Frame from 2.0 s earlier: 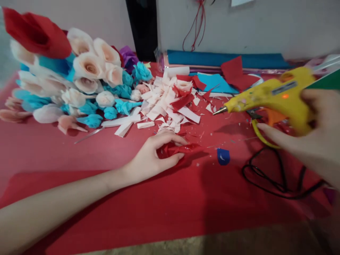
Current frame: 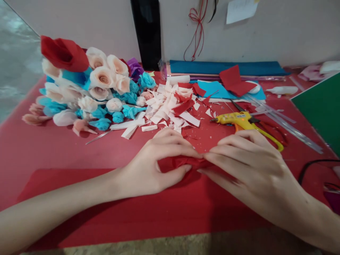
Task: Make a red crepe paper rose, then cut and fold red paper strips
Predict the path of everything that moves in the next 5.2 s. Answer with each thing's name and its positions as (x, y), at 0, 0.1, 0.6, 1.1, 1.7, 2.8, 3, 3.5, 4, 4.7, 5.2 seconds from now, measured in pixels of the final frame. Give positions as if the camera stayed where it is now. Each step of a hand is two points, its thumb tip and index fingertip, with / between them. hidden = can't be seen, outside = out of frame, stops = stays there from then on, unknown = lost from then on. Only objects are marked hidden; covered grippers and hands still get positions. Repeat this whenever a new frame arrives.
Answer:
red crepe paper rose: (178, 164) (177, 164) (174, 166) (179, 163) (179, 161) (185, 140) (185, 139) (187, 136) (196, 151) (193, 147) (195, 148)
left hand: (189, 163)/(201, 160) (189, 162)/(200, 161) (191, 162)/(201, 168) (185, 179)/(188, 175) (182, 178)/(207, 147) (174, 152)/(189, 116) (178, 151)/(192, 114) (184, 163)/(185, 104) (187, 166)/(193, 165) (184, 162)/(190, 167) (171, 150)/(192, 142)
right hand: (209, 158)/(208, 162) (208, 160)/(208, 161) (207, 163)/(208, 163) (203, 162)/(205, 161) (203, 167)/(205, 157) (202, 154)/(202, 153) (202, 149)/(202, 153) (199, 151)/(198, 163) (188, 175)/(185, 177) (185, 173)/(182, 167) (192, 170)/(188, 170)

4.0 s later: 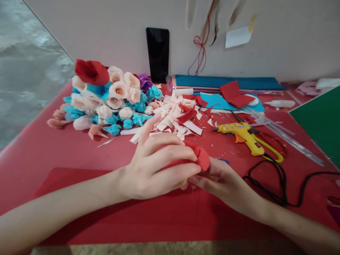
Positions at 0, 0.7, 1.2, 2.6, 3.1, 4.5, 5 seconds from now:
red crepe paper rose: (199, 157) (196, 153) (197, 154) (197, 164) (194, 156) (178, 211) (179, 209)
left hand: (191, 169)/(195, 168) (188, 165)/(194, 170) (177, 155)/(196, 148) (185, 161)/(184, 160) (182, 155)/(193, 147) (201, 205)/(195, 197) (204, 199)/(197, 192)
right hand: (191, 178)/(188, 180) (189, 176)/(186, 171) (194, 173)/(191, 173) (193, 190)/(201, 203) (197, 181)/(200, 189) (198, 209)/(193, 214) (196, 211)/(199, 219)

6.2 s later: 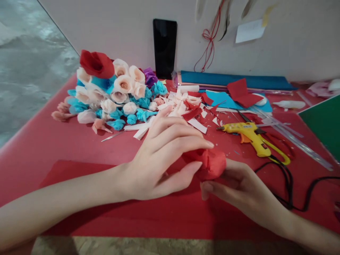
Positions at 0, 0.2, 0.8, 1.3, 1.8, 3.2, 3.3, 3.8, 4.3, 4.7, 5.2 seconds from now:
red crepe paper rose: (209, 161) (214, 151) (225, 173) (213, 167) (228, 151) (213, 175) (215, 190) (233, 192) (235, 206) (228, 203) (229, 206)
left hand: (194, 162)/(216, 149) (186, 153)/(211, 125) (196, 184)/(236, 147) (198, 179)/(216, 138) (211, 180)/(218, 151) (205, 158)/(206, 165) (208, 162)/(205, 170) (215, 172)/(206, 181) (217, 191)/(208, 181) (215, 196)/(211, 191) (218, 202)/(230, 201)
right hand: (200, 181)/(206, 188) (207, 175)/(207, 173) (215, 164)/(217, 159) (211, 176)/(214, 175) (214, 171)/(216, 171) (223, 172)/(219, 169) (225, 171)/(221, 174) (231, 165)/(234, 168) (240, 168)/(236, 171) (237, 169)/(231, 172) (237, 173)/(229, 177)

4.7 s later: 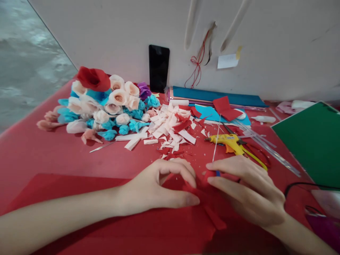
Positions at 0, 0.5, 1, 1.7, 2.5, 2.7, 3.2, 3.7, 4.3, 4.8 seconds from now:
red crepe paper rose: (209, 209) (210, 212) (210, 207) (209, 173) (209, 172) (212, 175) (207, 184) (202, 190) (199, 194) (201, 207)
left hand: (198, 203)/(194, 198) (201, 208)/(210, 207) (198, 201)/(204, 205) (184, 165)/(190, 168) (183, 171)/(194, 165) (190, 179)/(197, 169) (186, 182)/(194, 168) (177, 191)/(203, 177) (194, 171)/(194, 179) (198, 191)/(189, 199)
right hand: (217, 178)/(211, 181) (217, 181)/(211, 185) (219, 174)/(213, 177) (206, 169)/(206, 163) (211, 168)/(215, 165) (217, 163)/(218, 163) (208, 162)/(212, 167) (207, 165)/(203, 169) (201, 184)/(190, 181) (201, 186)/(188, 186)

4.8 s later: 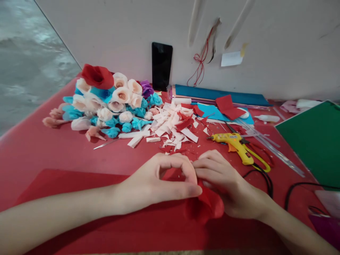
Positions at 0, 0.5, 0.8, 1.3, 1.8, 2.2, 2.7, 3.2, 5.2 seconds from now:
red crepe paper rose: (204, 203) (203, 207) (210, 200) (217, 193) (200, 182) (203, 197) (203, 189) (214, 173) (184, 102)
left hand: (202, 187)/(193, 195) (202, 191)/(190, 194) (199, 180)/(192, 191) (202, 195)/(195, 194) (187, 162)/(195, 161) (195, 172)/(201, 179) (197, 170)/(192, 176) (199, 174)/(192, 169) unknown
right hand: (204, 184)/(191, 183) (209, 182)/(190, 182) (211, 179)/(195, 177) (202, 183)/(197, 169) (213, 173)/(198, 168) (208, 172)/(198, 180) (220, 187)/(199, 172) (204, 172)/(200, 162) (185, 105)/(187, 101)

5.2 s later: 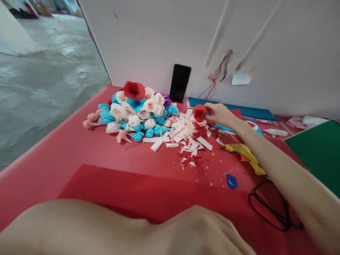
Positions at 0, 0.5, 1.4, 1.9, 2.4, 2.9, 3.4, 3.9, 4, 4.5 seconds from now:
long red crepe paper sheet: (178, 197) (178, 197) (178, 197) (178, 197) (178, 197) (182, 206) (191, 214) (181, 201) (179, 202) (118, 190)
right hand: (201, 116)/(203, 113) (203, 119)/(201, 116) (249, 202)/(239, 194) (221, 235)/(210, 221) (196, 184)/(194, 195) (213, 154)/(204, 132) (259, 228)/(244, 219) (222, 191)/(214, 190) (218, 189)/(211, 188) (250, 161)/(244, 158)

